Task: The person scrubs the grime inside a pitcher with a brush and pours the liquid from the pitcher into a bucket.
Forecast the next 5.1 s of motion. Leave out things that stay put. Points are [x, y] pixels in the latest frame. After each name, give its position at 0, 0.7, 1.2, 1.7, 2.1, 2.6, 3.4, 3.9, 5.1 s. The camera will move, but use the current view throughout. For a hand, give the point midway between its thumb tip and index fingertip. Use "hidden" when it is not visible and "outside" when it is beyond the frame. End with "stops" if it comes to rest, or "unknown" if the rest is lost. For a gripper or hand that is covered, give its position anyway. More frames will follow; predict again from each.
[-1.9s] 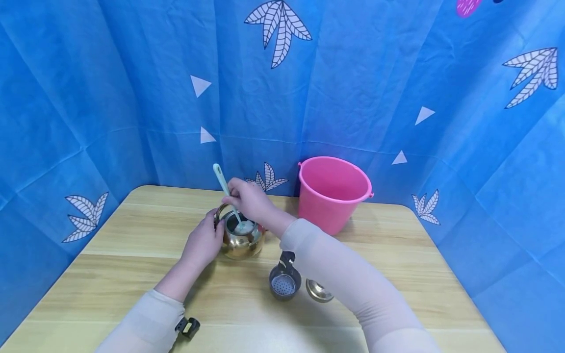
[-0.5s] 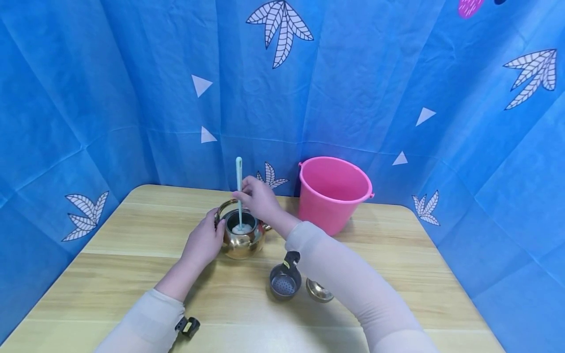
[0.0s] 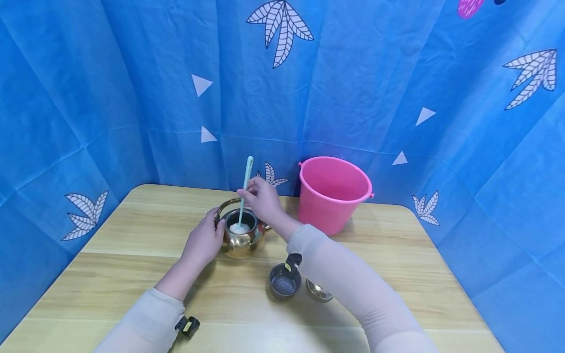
sponge brush with mint green handle: [244, 200] [247, 198] [250, 198] [253, 197] [254, 196] [255, 194] [258, 193] [265, 191] [298, 185]
right hand: [236, 191] [243, 190] [246, 189] [249, 188] [250, 187] [252, 183] [258, 179] [266, 177] [305, 170]

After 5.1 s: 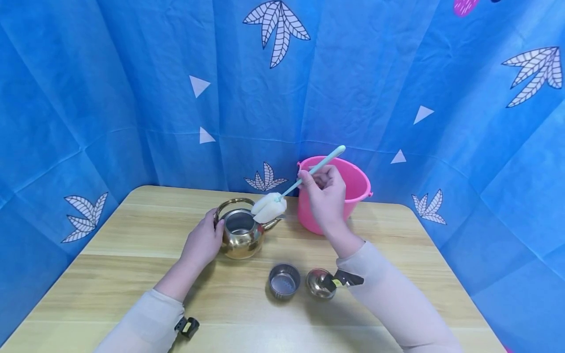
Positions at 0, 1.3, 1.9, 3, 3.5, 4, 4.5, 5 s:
sponge brush with mint green handle: [295, 185] [344, 189] [364, 198] [389, 203] [388, 207] [386, 210] [383, 216] [378, 222]
right hand: [302, 170] [352, 177] [377, 183] [403, 190] [401, 193] [398, 197] [393, 201] [389, 206]

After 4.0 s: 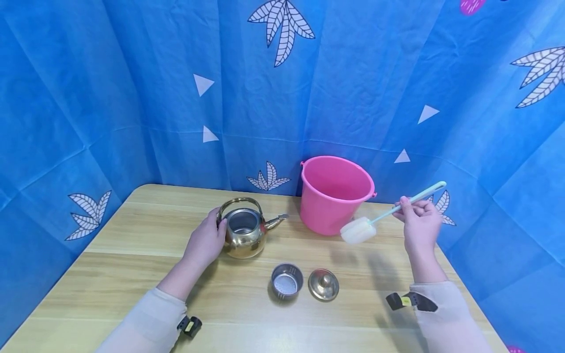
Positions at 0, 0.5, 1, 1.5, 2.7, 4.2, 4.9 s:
sponge brush with mint green handle: [390, 212] [387, 217] [382, 223] [379, 228] [371, 241] stops
right hand: [403, 198] [398, 202] [393, 207] [390, 213] [378, 228] [371, 233] [375, 235]

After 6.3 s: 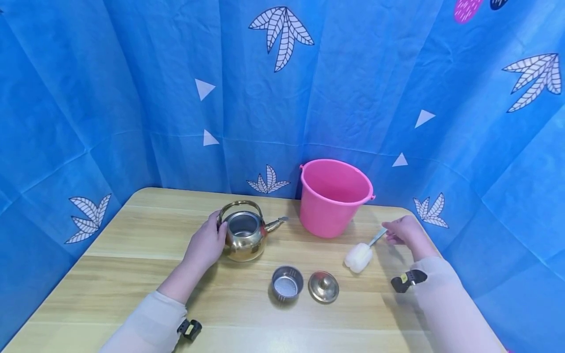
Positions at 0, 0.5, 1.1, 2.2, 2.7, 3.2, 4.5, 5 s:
right hand: [383, 229] [381, 225] [372, 222] [352, 220] [338, 218] [323, 219] [291, 220] [284, 222]

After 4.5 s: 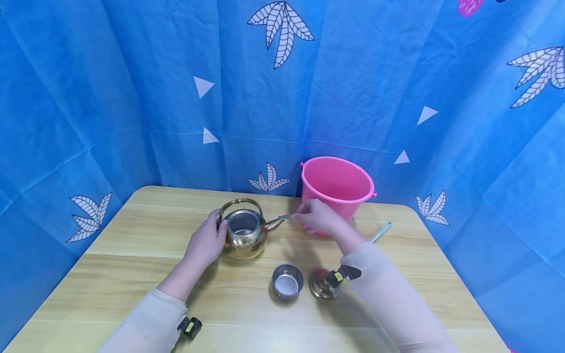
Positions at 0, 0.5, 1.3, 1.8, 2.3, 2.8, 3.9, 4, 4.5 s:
right hand: [291, 218] [284, 220] [276, 221] [272, 222] [267, 223] [265, 224] [267, 227] stops

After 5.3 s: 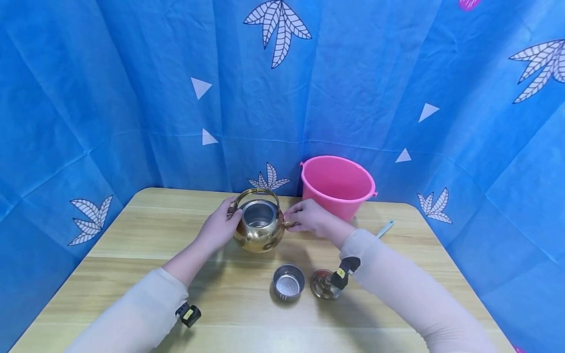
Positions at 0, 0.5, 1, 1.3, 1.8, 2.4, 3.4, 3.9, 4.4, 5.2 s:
golden metal teapot (pitcher): [260, 227] [270, 214] [282, 198] [287, 191] [295, 178] [306, 164] [321, 151] [325, 153] [329, 155] [333, 154]
left hand: [235, 202] [245, 190] [259, 173] [265, 165] [274, 152] [285, 141] [301, 135] [305, 137] [308, 142] [312, 146]
right hand: [281, 218] [292, 206] [306, 191] [311, 184] [319, 172] [330, 160] [345, 149] [348, 149] stops

